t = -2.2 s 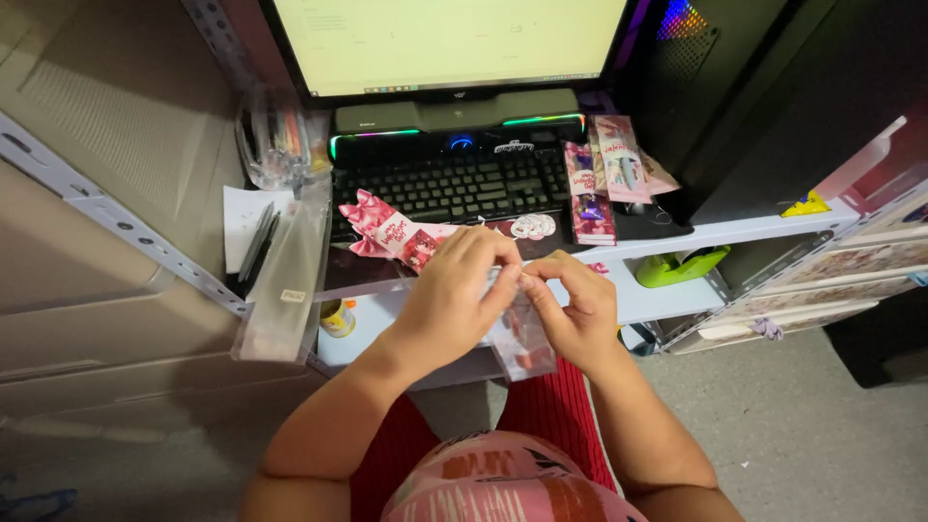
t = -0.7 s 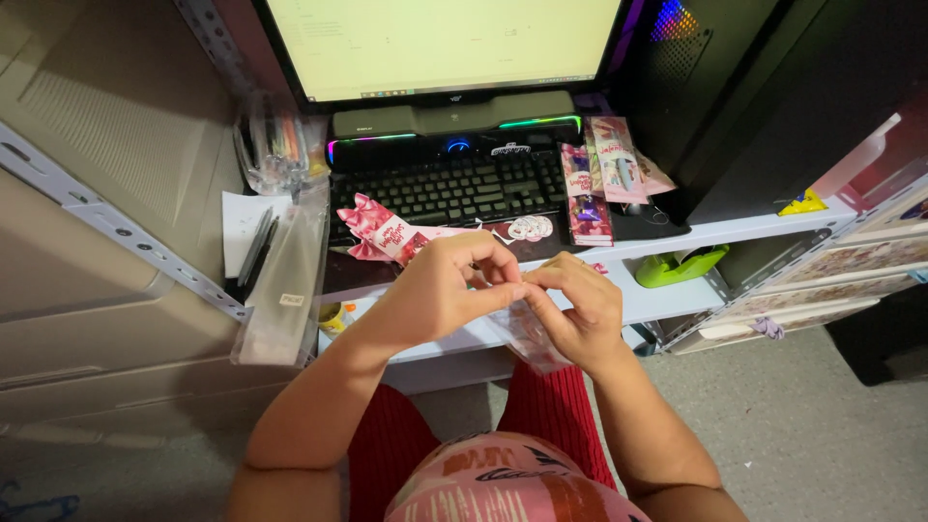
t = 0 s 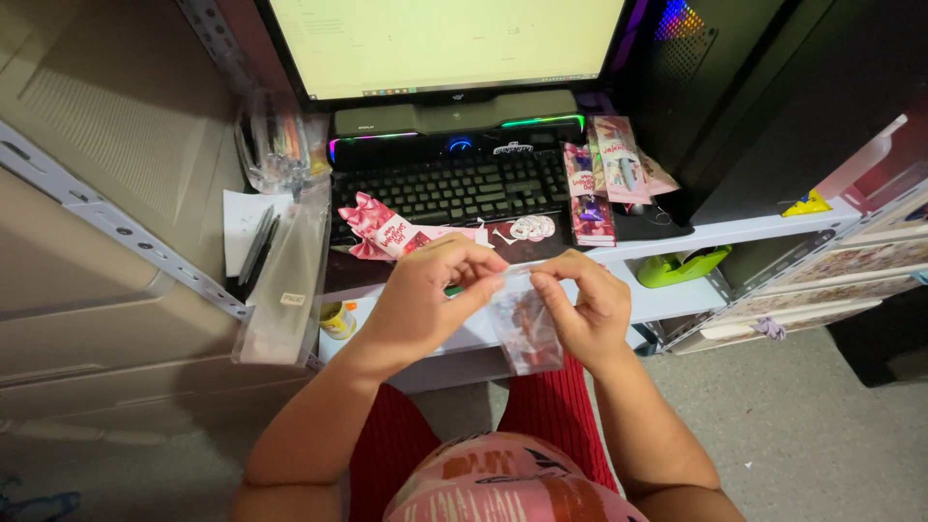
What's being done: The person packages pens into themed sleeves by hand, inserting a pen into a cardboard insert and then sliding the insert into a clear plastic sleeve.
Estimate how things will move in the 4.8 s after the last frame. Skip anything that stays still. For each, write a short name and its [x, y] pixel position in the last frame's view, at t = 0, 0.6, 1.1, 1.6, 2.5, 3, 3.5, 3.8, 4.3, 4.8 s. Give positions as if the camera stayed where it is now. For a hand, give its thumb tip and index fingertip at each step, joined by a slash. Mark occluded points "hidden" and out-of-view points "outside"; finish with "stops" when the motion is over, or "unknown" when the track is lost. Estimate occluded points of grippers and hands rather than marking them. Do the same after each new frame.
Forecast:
clear sleeve with card insert and orange pen: [528, 322] [532, 318] [522, 320] [525, 328] [538, 335] [541, 339] [540, 340] [542, 337] [541, 334] [545, 322]
left hand: [501, 281]/[502, 269] [512, 286]/[511, 263] [503, 274]/[507, 267] [541, 304]/[535, 281] [526, 298]/[525, 306] [535, 311]/[530, 302] [525, 301]/[525, 306] [525, 300]/[524, 309] [524, 303]/[517, 313] [525, 335]/[513, 341]
right hand: [533, 272]/[533, 272] [556, 255]/[553, 252] [539, 266]/[543, 261] [539, 286]/[545, 286] [534, 292]/[545, 297] [536, 293]/[543, 298] [537, 289]/[544, 298] [537, 291]/[545, 298] [537, 294]/[541, 296] [545, 279]/[549, 279]

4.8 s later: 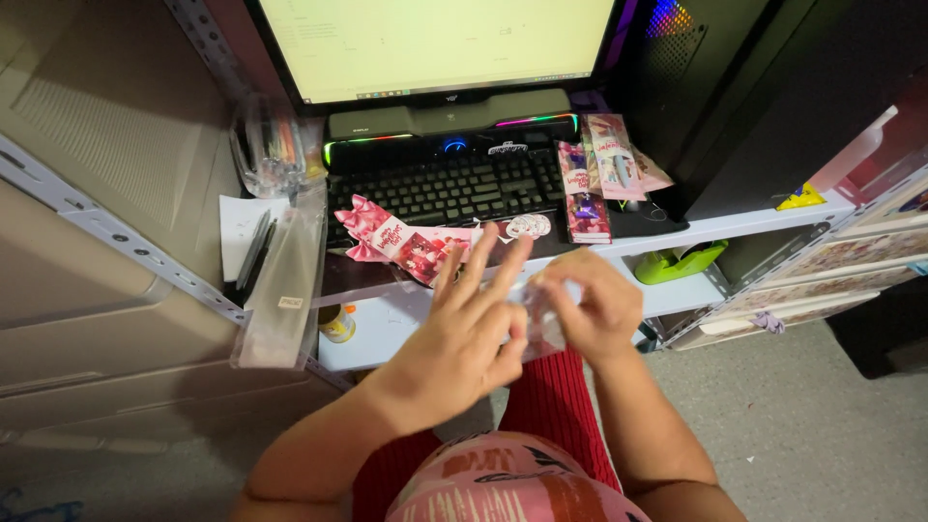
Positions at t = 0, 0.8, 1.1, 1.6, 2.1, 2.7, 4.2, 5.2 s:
clear sleeve with card insert and orange pen: [541, 319] [526, 293] [523, 300] [505, 317] [493, 343] [509, 301] [500, 315] [505, 319]
left hand: [521, 332]/[508, 338] [456, 345]/[453, 342] [487, 343]/[491, 316] [483, 277]/[499, 290] [519, 333]/[538, 333] [438, 441]/[423, 431] [477, 270]/[473, 268] [490, 268]/[485, 251]
right hand: [540, 276]/[543, 276] [536, 242]/[568, 214] [531, 233]/[563, 205] [597, 249]/[569, 200] [503, 283]/[511, 278] [520, 257]/[534, 248] [533, 263]/[536, 256] [524, 259]/[533, 241]

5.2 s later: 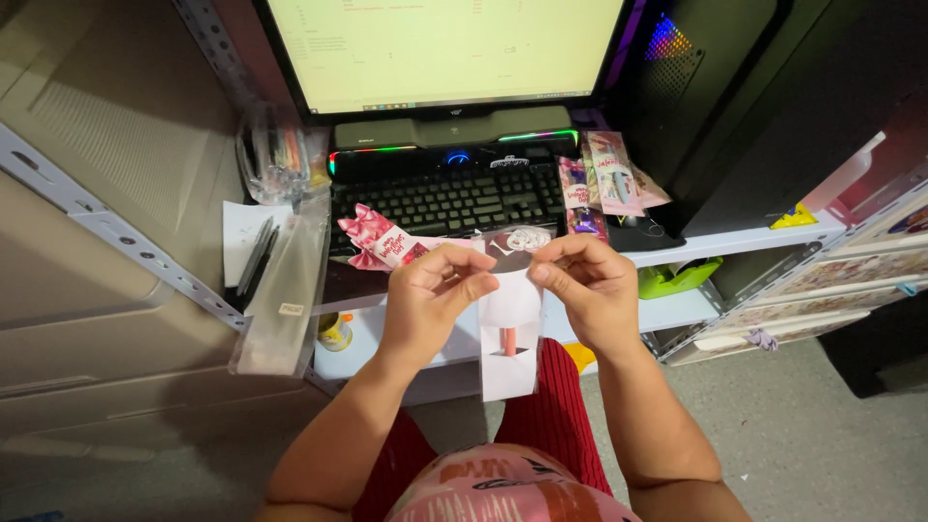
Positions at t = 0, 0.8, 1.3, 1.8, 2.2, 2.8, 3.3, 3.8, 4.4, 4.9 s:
clear sleeve with card insert and orange pen: [509, 326] [515, 331] [518, 333] [526, 331] [531, 332] [512, 314] [508, 331] [513, 334] [521, 337] [528, 335]
left hand: [496, 276]/[490, 260] [488, 271]/[486, 259] [487, 280]/[492, 284] [480, 279]/[493, 293] [494, 292]/[497, 293] [504, 284]/[502, 279] [485, 289]/[484, 256] [489, 280]/[488, 259] [478, 272]/[480, 282] [476, 288]/[479, 289]
right hand: [528, 269]/[537, 251] [538, 266]/[544, 245] [550, 275]/[553, 273] [556, 267]/[559, 271] [558, 261]/[561, 267] [522, 292]/[526, 237] [522, 308]/[527, 235] [530, 291]/[531, 260] stops

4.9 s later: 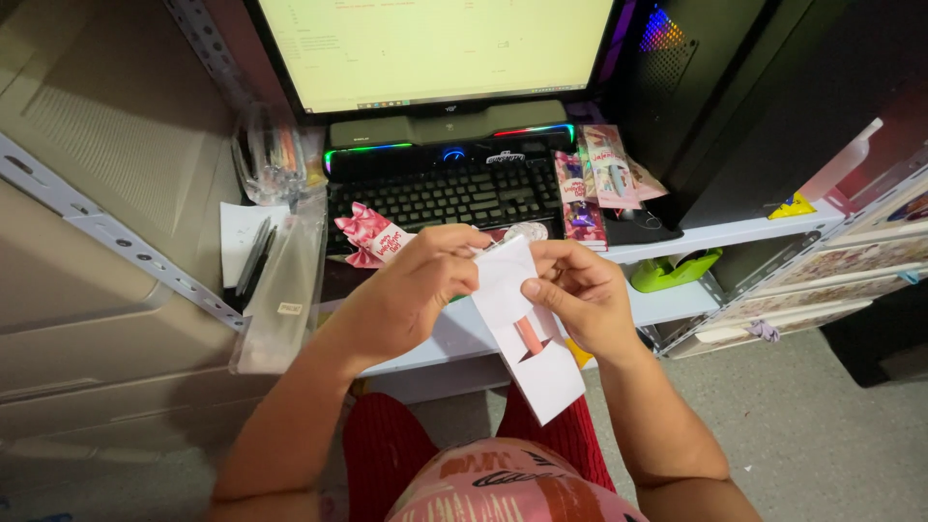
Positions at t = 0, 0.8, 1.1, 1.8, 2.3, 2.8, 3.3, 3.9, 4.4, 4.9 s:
clear sleeve with card insert and orange pen: [523, 329] [529, 327] [521, 326] [503, 321] [501, 323] [510, 330] [501, 329] [511, 321] [503, 315] [502, 313]
left hand: [470, 283]/[472, 285] [470, 298]/[471, 305] [480, 293]/[470, 260] [490, 268]/[493, 251] [487, 264]/[489, 255] [486, 271]/[494, 273] [477, 274]/[490, 289] [469, 264]/[490, 285] [503, 268]/[493, 279] [509, 270]/[505, 276]
right hand: [520, 286]/[526, 252] [526, 289]/[528, 251] [522, 285]/[527, 254] [532, 260]/[530, 248] [531, 263]/[544, 256] [540, 274]/[557, 268] [555, 283]/[556, 288] [563, 274]/[556, 283] [565, 274]/[554, 284] [522, 287]/[523, 253]

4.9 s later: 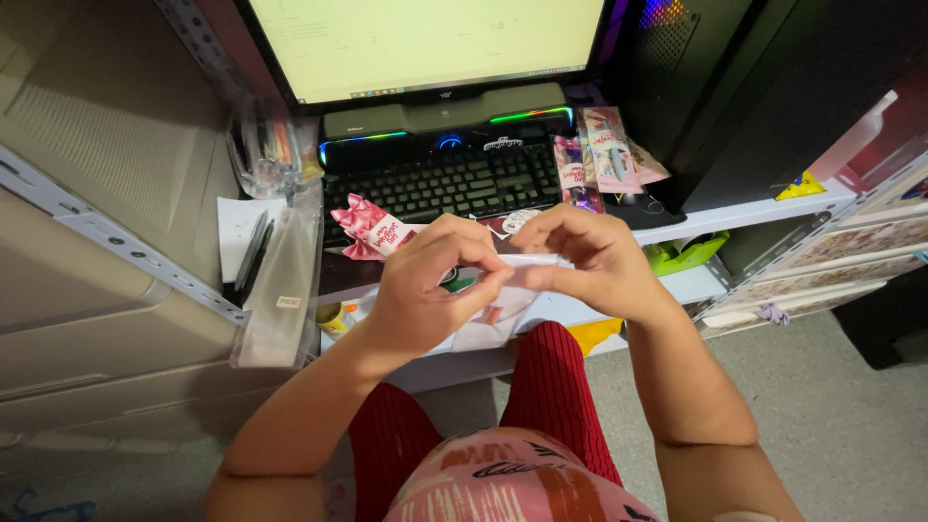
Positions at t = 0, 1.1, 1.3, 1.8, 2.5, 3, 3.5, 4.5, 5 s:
clear sleeve with card insert and orange pen: [497, 304] [521, 314] [521, 324] [523, 329] [531, 335] [512, 322] [491, 301] [614, 145] [597, 149]
left hand: [503, 261]/[498, 268] [487, 273]/[494, 258] [490, 279]/[493, 275] [486, 272]/[489, 269] [492, 291]/[492, 295] [479, 291]/[448, 251] [446, 253]/[449, 257] [404, 402]/[376, 400] [408, 418]/[373, 411]
right hand: [518, 278]/[518, 243] [511, 297]/[512, 304] [507, 295]/[511, 315] [502, 301]/[508, 317] [506, 308]/[512, 325] [500, 302]/[505, 318] [520, 283]/[500, 284] [654, 184]/[673, 174] [592, 271]/[606, 250]

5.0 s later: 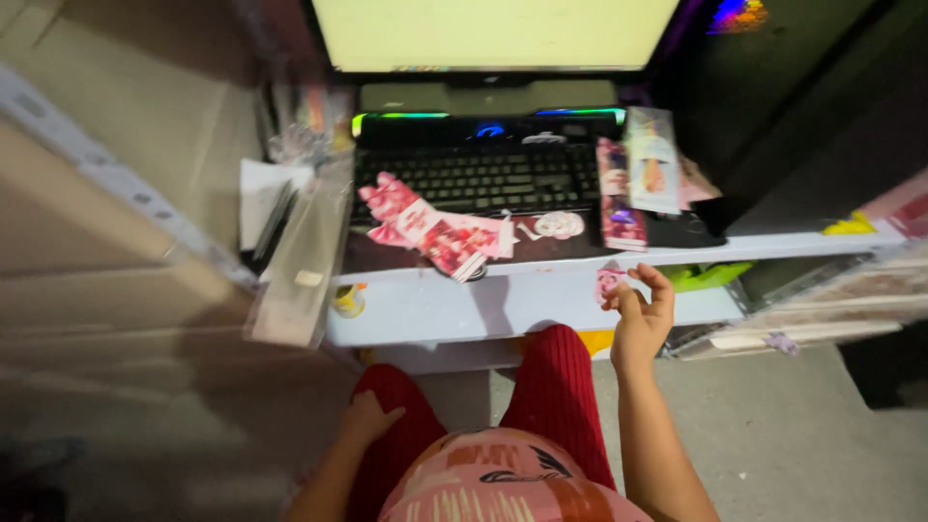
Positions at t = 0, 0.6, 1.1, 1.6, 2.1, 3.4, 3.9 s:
gray pen: [273, 220] [273, 220] [273, 220] [273, 196] hidden [479, 317] [474, 310]
left hand: [407, 409]/[372, 397] [405, 389]/[410, 402] [288, 245]/[277, 233] [267, 218]/[264, 220] [412, 304]/[421, 308] [430, 269]/[412, 255] [434, 255]/[424, 246]
right hand: [624, 290]/[642, 271] [610, 317]/[610, 311] [609, 327]/[608, 323] [538, 331]/[536, 327] [523, 329]/[516, 310] [484, 294]/[477, 296] [479, 290]/[471, 285]

